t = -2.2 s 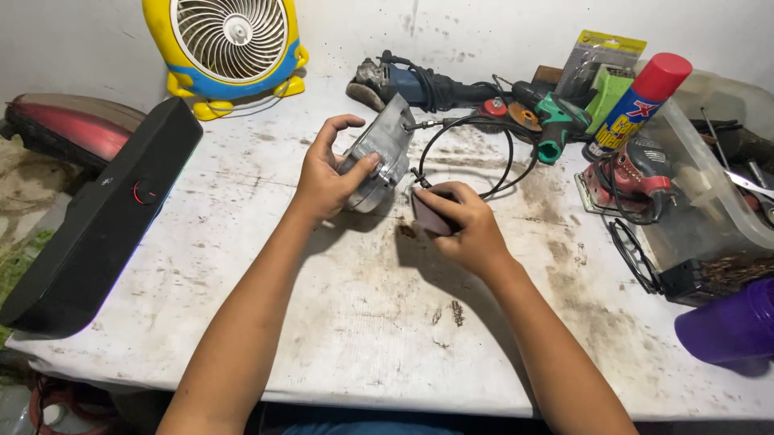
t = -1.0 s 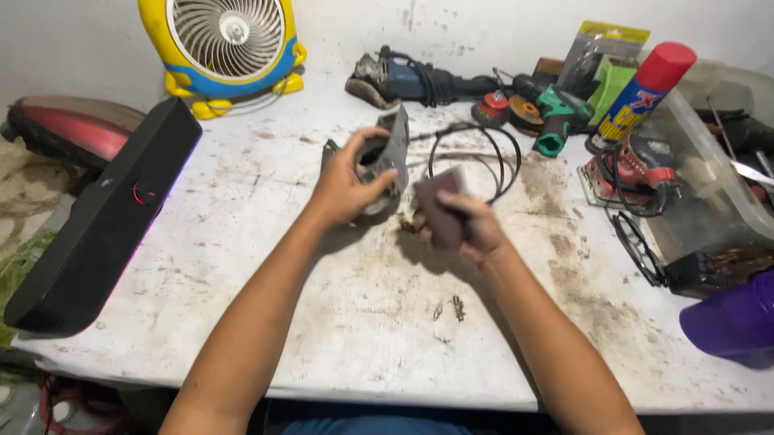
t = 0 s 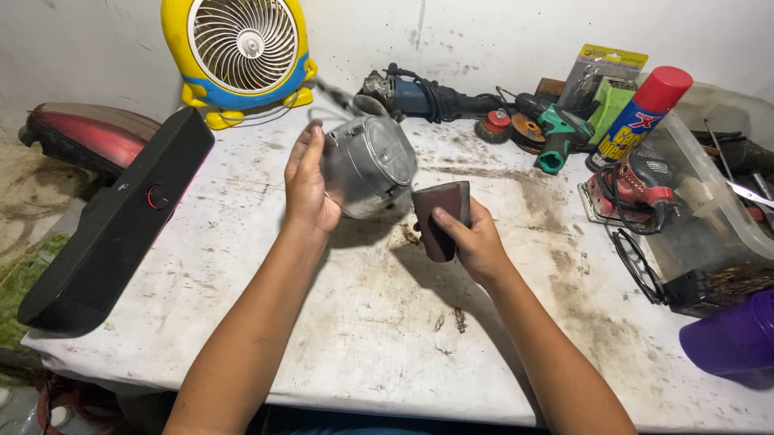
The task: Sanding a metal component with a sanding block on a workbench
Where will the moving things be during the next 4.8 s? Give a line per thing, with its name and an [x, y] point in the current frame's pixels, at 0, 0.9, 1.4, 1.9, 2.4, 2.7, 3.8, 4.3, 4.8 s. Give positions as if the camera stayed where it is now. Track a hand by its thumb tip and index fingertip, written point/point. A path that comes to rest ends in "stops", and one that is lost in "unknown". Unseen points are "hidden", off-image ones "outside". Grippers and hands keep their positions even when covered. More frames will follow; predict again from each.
silver metal housing with black cable: [369, 166] [435, 166] [441, 185] [442, 188] [439, 171] [439, 180] [439, 199] [455, 199] [430, 203]
folded maroon sandpaper: [440, 217] [492, 197] [495, 201] [514, 184] [443, 195] [476, 167] [461, 210] [435, 179] [408, 144]
left hand: [317, 128]/[320, 120] [410, 163]/[403, 143] [419, 222]/[418, 173] [430, 229]/[424, 156] [423, 209]/[423, 152] [429, 218]/[423, 151] [443, 246]/[485, 227] [441, 226]/[448, 181] [403, 180]/[410, 166]
right hand: [432, 213]/[435, 208] [498, 181]/[496, 175] [502, 176]/[497, 184] [509, 173]/[519, 157] [406, 237]/[408, 195] [447, 200]/[462, 170] [489, 180]/[476, 193] [449, 238]/[466, 161] [413, 238]/[453, 174]

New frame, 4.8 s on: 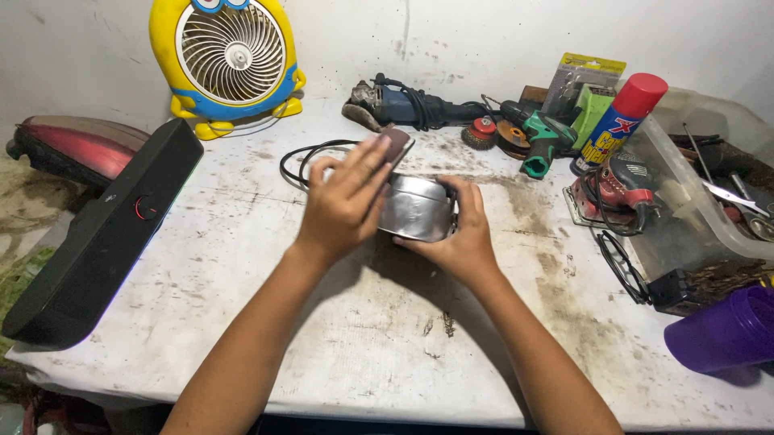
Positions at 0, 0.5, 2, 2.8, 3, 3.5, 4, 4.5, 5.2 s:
folded maroon sandpaper: [391, 150] [390, 177] [383, 149] [355, 179] [343, 167] [342, 181] [344, 174] [364, 179] [345, 163]
left hand: [387, 186]/[394, 171] [427, 241]/[406, 185] [403, 181]/[402, 148] [387, 201]/[381, 169] [384, 188]/[378, 155] [394, 198]/[378, 165] [391, 192]/[386, 163] [403, 210]/[403, 174] [383, 188]/[384, 157]
right hand: [400, 242]/[437, 179] [420, 234]/[435, 179] [413, 225]/[445, 174] [412, 230]/[438, 178] [411, 237]/[434, 183] [413, 245]/[424, 186] [414, 238]/[428, 178] stops

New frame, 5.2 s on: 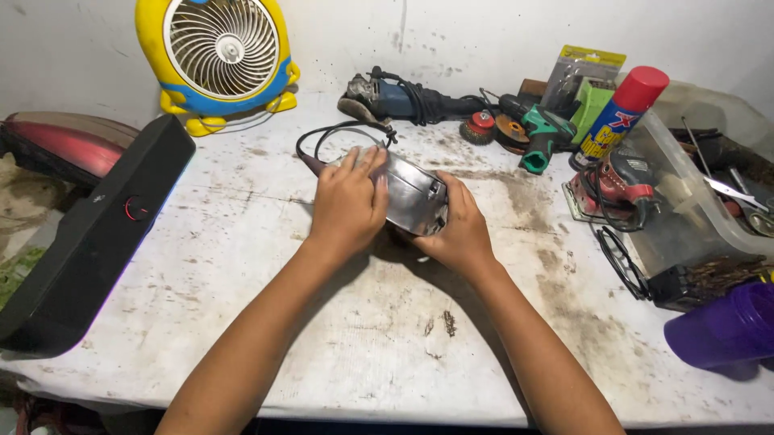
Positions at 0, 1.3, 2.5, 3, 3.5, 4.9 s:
silver metal housing with black cable: [411, 197] [415, 201] [418, 197] [422, 199] [431, 203] [429, 210]
folded maroon sandpaper: [345, 161] [351, 159] [356, 163] [374, 162] [390, 175] [403, 165]
left hand: [384, 186]/[385, 154] [395, 196]/[400, 161] [395, 198]/[401, 160] [401, 200]/[415, 164] [424, 216]/[438, 180] [430, 211]/[443, 184]

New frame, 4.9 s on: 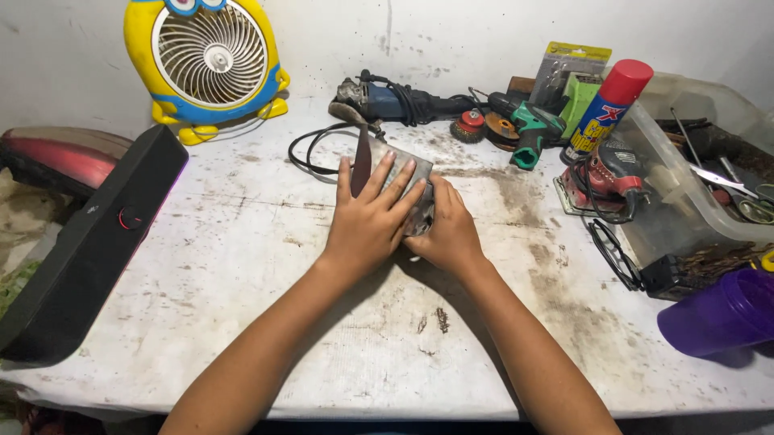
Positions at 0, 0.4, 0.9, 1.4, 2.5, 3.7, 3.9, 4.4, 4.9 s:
folded maroon sandpaper: [387, 167] [369, 153] [382, 162] [393, 173] [369, 157] [389, 162] [392, 165] [381, 176] [388, 168]
left hand: [416, 212]/[428, 184] [399, 189]/[410, 161] [404, 204]/[420, 174] [416, 220]/[432, 192] [398, 195]/[411, 165] [414, 199]/[427, 173] [420, 209]/[431, 180] [408, 222]/[421, 188] [414, 210]/[425, 179]

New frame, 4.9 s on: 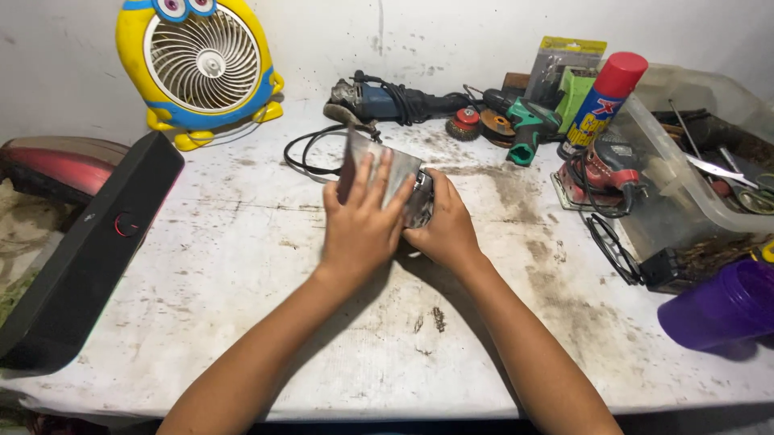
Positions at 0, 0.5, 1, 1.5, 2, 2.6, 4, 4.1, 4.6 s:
silver metal housing with black cable: [415, 197] [412, 198] [411, 196] [411, 196] [411, 199] [412, 198] [411, 188] [394, 178] [413, 196]
folded maroon sandpaper: [379, 168] [371, 164] [366, 162] [368, 161] [371, 164] [368, 168] [365, 160] [390, 185] [378, 166]
left hand: [405, 210]/[415, 178] [398, 202]/[409, 173] [392, 200]/[401, 170] [396, 197]/[404, 169] [398, 203]/[407, 173] [397, 205]/[407, 173] [394, 198]/[405, 166] [408, 226]/[426, 197] [395, 209]/[414, 180]

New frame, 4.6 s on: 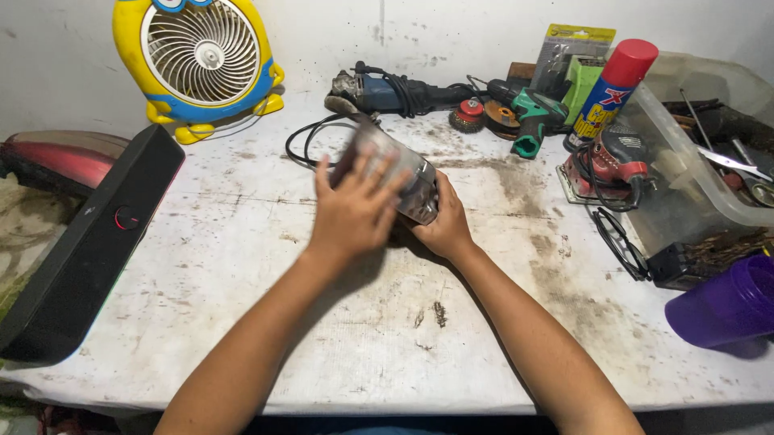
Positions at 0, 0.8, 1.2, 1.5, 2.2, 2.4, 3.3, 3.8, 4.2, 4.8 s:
silver metal housing with black cable: [415, 187] [397, 187] [401, 174] [392, 175] [399, 162] [404, 166] [409, 172] [413, 171] [408, 170] [401, 174]
folded maroon sandpaper: [377, 157] [342, 145] [338, 161] [346, 180] [364, 158] [367, 155] [367, 138] [371, 131] [366, 134] [353, 143]
left hand: [395, 201]/[414, 171] [370, 185]/[379, 156] [371, 193]/[377, 154] [394, 216]/[386, 171] [421, 204]/[396, 158] [418, 206]/[399, 157] [435, 206]/[397, 140] [439, 192]/[404, 126] [435, 196]/[399, 128] [428, 215]/[386, 140]
right hand: [402, 217]/[423, 170] [401, 223]/[419, 171] [405, 219]/[435, 169] [401, 224]/[425, 172] [413, 205]/[430, 165] [407, 214]/[435, 170] [392, 217]/[432, 171] [399, 205]/[433, 172] [392, 221]/[434, 171] [388, 222]/[426, 171]

